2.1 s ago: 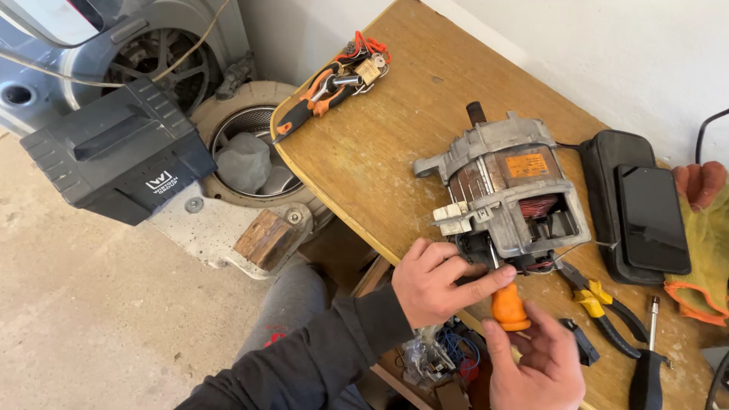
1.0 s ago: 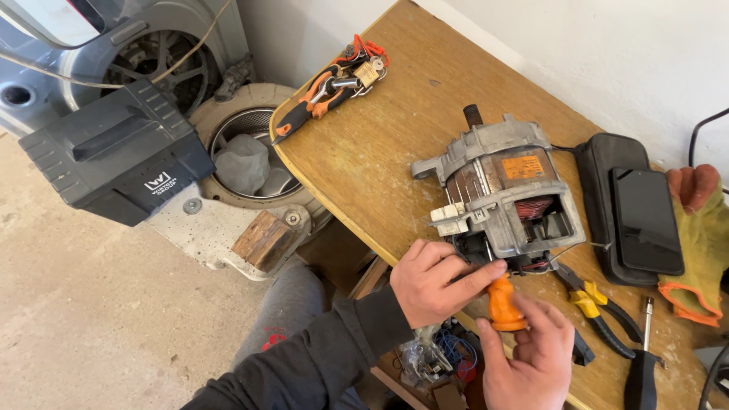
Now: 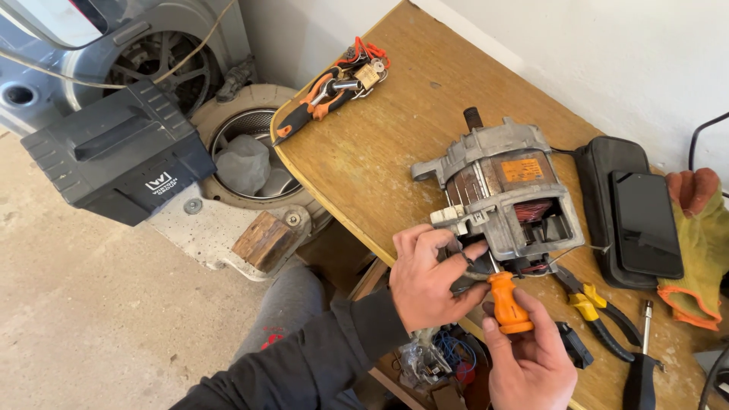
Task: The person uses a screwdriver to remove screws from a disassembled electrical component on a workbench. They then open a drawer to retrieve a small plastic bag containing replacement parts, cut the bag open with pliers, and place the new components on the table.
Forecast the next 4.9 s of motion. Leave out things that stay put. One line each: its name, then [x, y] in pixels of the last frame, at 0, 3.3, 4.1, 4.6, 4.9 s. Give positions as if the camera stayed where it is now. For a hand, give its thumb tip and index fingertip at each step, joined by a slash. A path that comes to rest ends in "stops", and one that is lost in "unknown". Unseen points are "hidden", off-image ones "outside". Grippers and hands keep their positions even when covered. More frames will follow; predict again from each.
stubby orange screwdriver: [506, 298] hidden [498, 347] [520, 331] [520, 328]
grey electric motor: [508, 196] [508, 196] [501, 196] [531, 219] [528, 226]
left hand: [482, 289]/[482, 249] [469, 302]/[437, 189] [468, 252]/[453, 212] [495, 292]/[480, 229] [498, 293]/[484, 232]

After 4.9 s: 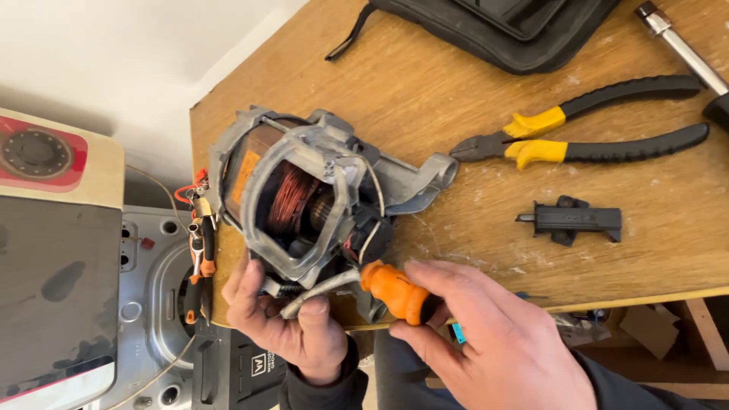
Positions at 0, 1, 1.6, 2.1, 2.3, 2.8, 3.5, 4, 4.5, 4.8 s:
stubby orange screwdriver: [394, 290] [385, 292] [401, 284] [412, 276] [403, 274] [410, 271] [388, 266] [379, 268] [394, 251] [409, 243]
grey electric motor: [300, 199] [294, 186] [300, 184] [311, 189] [309, 188] [320, 190] [315, 187] [305, 188] [257, 211] [265, 208]
left hand: [316, 303]/[254, 271] [315, 296]/[262, 246] [311, 299]/[258, 246] [317, 297]/[251, 240] [312, 301]/[254, 242] [250, 244]/[224, 210] [216, 197]/[235, 182] [212, 204]/[230, 185] [315, 341]/[200, 249] [301, 312]/[219, 247]
right hand: [400, 333]/[417, 264] [398, 332]/[406, 273] [402, 325]/[432, 272] [409, 300]/[420, 280] [396, 292]/[408, 267] [400, 280]/[404, 268] [391, 241]/[398, 253] [379, 285]/[383, 219] [390, 243]/[410, 178] [416, 220]/[413, 212]

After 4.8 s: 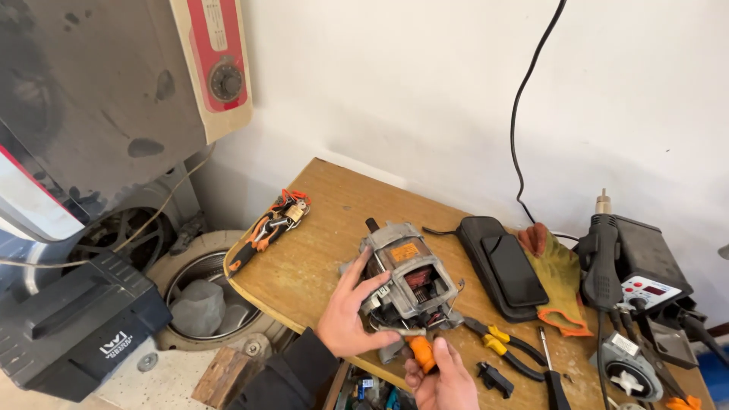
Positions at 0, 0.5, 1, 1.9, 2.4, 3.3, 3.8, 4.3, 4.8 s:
left hand: [396, 337]/[386, 272] [395, 321]/[384, 273] stops
right hand: [442, 341]/[431, 335] [415, 352]/[451, 321] [438, 355]/[441, 330] [425, 361]/[429, 344] [410, 368]/[424, 334] [418, 367]/[429, 345] [419, 370]/[431, 349] [415, 366]/[422, 351] [418, 369]/[431, 351]

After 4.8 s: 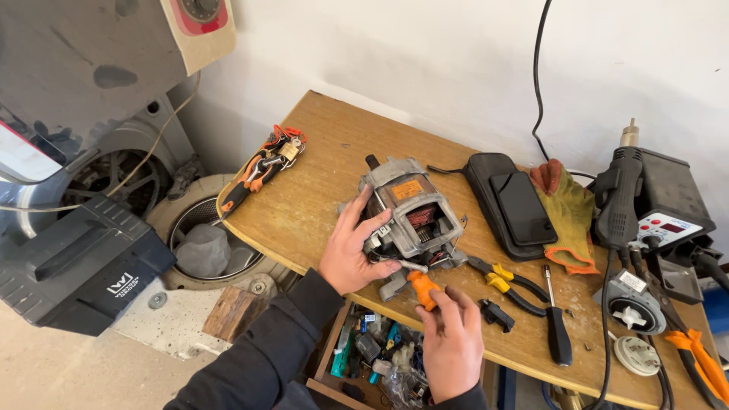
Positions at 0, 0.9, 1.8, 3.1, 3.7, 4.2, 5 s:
stubby orange screwdriver: [424, 288] [422, 289] [426, 286] [431, 284] [438, 288] stops
grey electric motor: [412, 212] [415, 214] [425, 214] [424, 213] [425, 208] [427, 209] [432, 211]
right hand: [422, 309]/[436, 292] [429, 314]/[427, 298] [427, 314]/[428, 296] [423, 306]/[441, 296] [439, 307]/[459, 298] [433, 304]/[458, 290] [435, 307]/[464, 296]

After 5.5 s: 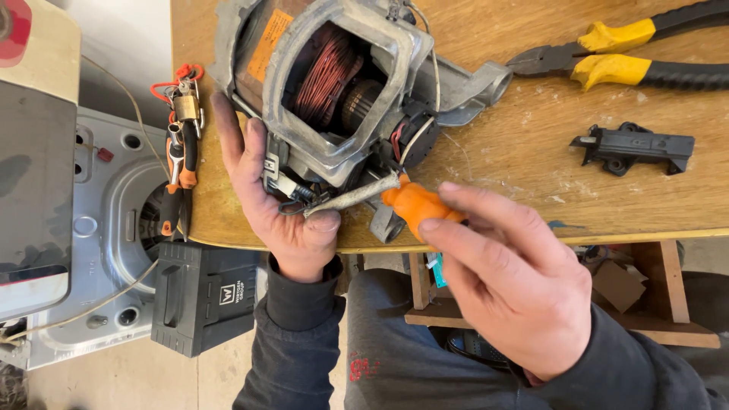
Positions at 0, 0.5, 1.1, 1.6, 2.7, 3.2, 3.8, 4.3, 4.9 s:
stubby orange screwdriver: [419, 206] [429, 204] [407, 210] [428, 203] [435, 203] [434, 201] [423, 208] [423, 204] [418, 222]
grey electric motor: [325, 84] [334, 79] [338, 80] [338, 80] [340, 80] [339, 79] [339, 86] [345, 93] [369, 101]
left hand: [332, 217]/[257, 125] [338, 212]/[264, 122] [335, 213]/[261, 120] [337, 215]/[264, 123] [338, 218]/[264, 123] [336, 220]/[262, 123] [335, 217]/[263, 131] [337, 222]/[266, 131] [373, 283]/[346, 267]
right hand: [440, 247]/[432, 224] [447, 231]/[465, 185] [425, 244]/[427, 200] [445, 228]/[470, 186] [465, 219]/[477, 186] [460, 225]/[474, 186] [429, 253]/[453, 184] [435, 239]/[436, 192] [436, 253]/[442, 212]

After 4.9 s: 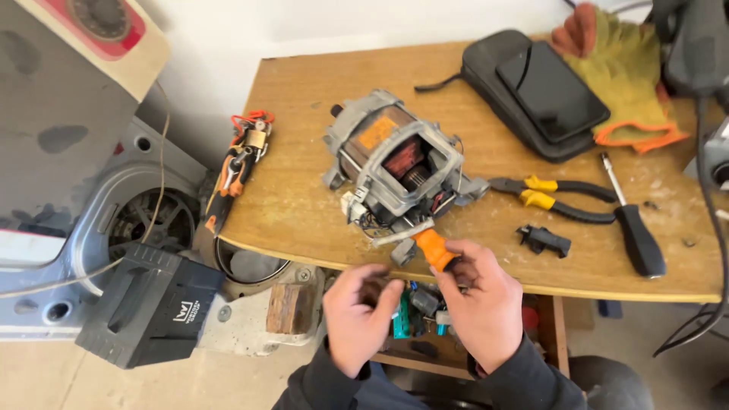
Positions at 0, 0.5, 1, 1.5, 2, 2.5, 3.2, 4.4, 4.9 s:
stubby orange screwdriver: [433, 248] [417, 260] [411, 250] [415, 256] [416, 258] [409, 261] [403, 261] [426, 287] [441, 353]
black plastic carbon brush holder: hidden hidden hidden hidden hidden hidden hidden [361, 271] [393, 318]
left hand: [392, 280]/[375, 265] [407, 260]/[421, 271] [363, 266]/[374, 269] [347, 254]/[322, 259] [347, 260]/[321, 266] [350, 256]/[323, 258] [343, 250]/[311, 253] [356, 289]/[340, 275] [382, 337]/[383, 307]
right hand: [438, 271]/[450, 246] [442, 279]/[430, 252] [420, 265]/[433, 243] [422, 279]/[431, 246] [426, 267]/[435, 240] [407, 283]/[428, 244] [414, 273]/[421, 245] [449, 295]/[451, 279] [450, 359]/[459, 315]

